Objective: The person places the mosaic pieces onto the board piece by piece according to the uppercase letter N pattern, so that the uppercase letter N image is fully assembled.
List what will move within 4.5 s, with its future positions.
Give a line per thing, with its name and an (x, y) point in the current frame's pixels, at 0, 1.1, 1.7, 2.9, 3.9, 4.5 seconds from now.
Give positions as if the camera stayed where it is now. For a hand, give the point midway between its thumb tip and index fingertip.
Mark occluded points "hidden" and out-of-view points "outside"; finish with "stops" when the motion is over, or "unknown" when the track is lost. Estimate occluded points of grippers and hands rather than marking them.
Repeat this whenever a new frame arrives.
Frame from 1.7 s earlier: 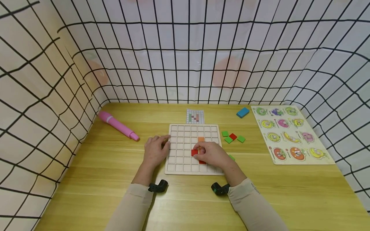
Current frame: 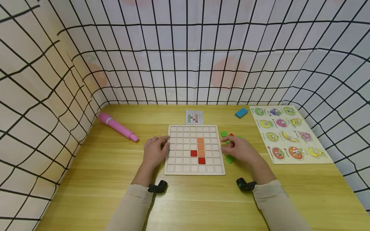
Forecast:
red square mosaic tile: (231, 135) (232, 136) (232, 136) (231, 136) (204, 146) (191, 148)
right hand: (223, 145) (234, 137) (234, 136) (234, 137) (207, 147) (194, 149)

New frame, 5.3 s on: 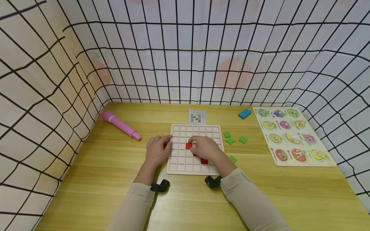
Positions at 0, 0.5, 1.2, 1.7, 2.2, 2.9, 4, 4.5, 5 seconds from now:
green square mosaic tile: (232, 159) (232, 159) (232, 159) (232, 159) (232, 157) (232, 158) (211, 150) (199, 150) (188, 144)
right hand: (192, 146) (199, 144) (227, 150) (233, 160) (234, 158) (234, 158) (214, 151) (201, 151) (190, 145)

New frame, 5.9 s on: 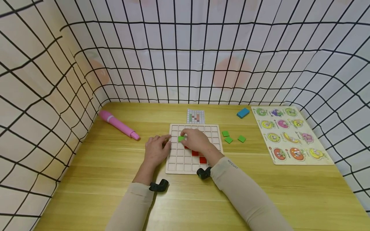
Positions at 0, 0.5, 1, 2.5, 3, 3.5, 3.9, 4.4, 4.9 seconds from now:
green square mosaic tile: (228, 140) (228, 140) (228, 140) (229, 140) (229, 139) (229, 140) (226, 139) (214, 139) (199, 142)
right hand: (184, 138) (187, 138) (205, 139) (231, 140) (231, 141) (231, 140) (229, 139) (215, 141) (201, 143)

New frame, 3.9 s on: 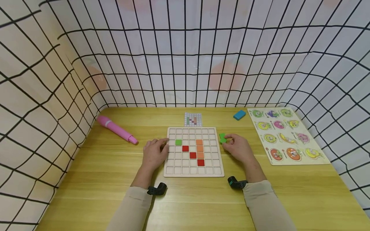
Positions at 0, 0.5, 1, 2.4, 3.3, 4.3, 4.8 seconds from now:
green square mosaic tile: (223, 141) (211, 141) (197, 145) (178, 148) stops
right hand: (226, 141) (212, 143) (199, 146) (181, 148) (185, 146) (219, 139) (232, 138)

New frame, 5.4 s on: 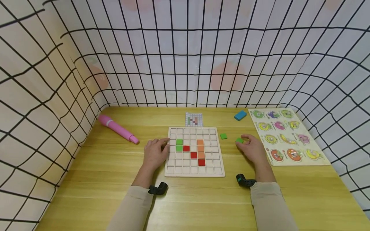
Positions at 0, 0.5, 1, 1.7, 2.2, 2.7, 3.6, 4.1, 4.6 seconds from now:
green square mosaic tile: (240, 141) (240, 141) (240, 141) (239, 141) (236, 140) (227, 140) (202, 149) (190, 154) (183, 155)
right hand: (241, 139) (241, 140) (242, 141) (241, 141) (238, 140) (229, 141) (205, 151) (193, 156) (186, 155)

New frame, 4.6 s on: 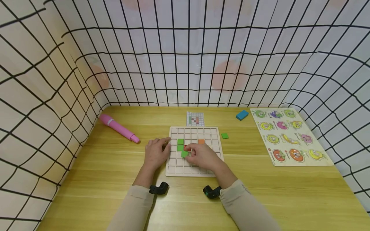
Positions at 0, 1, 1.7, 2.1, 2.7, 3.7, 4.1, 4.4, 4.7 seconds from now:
right hand: (187, 155) (183, 154) (183, 154) (186, 153) (207, 147) (226, 136) stops

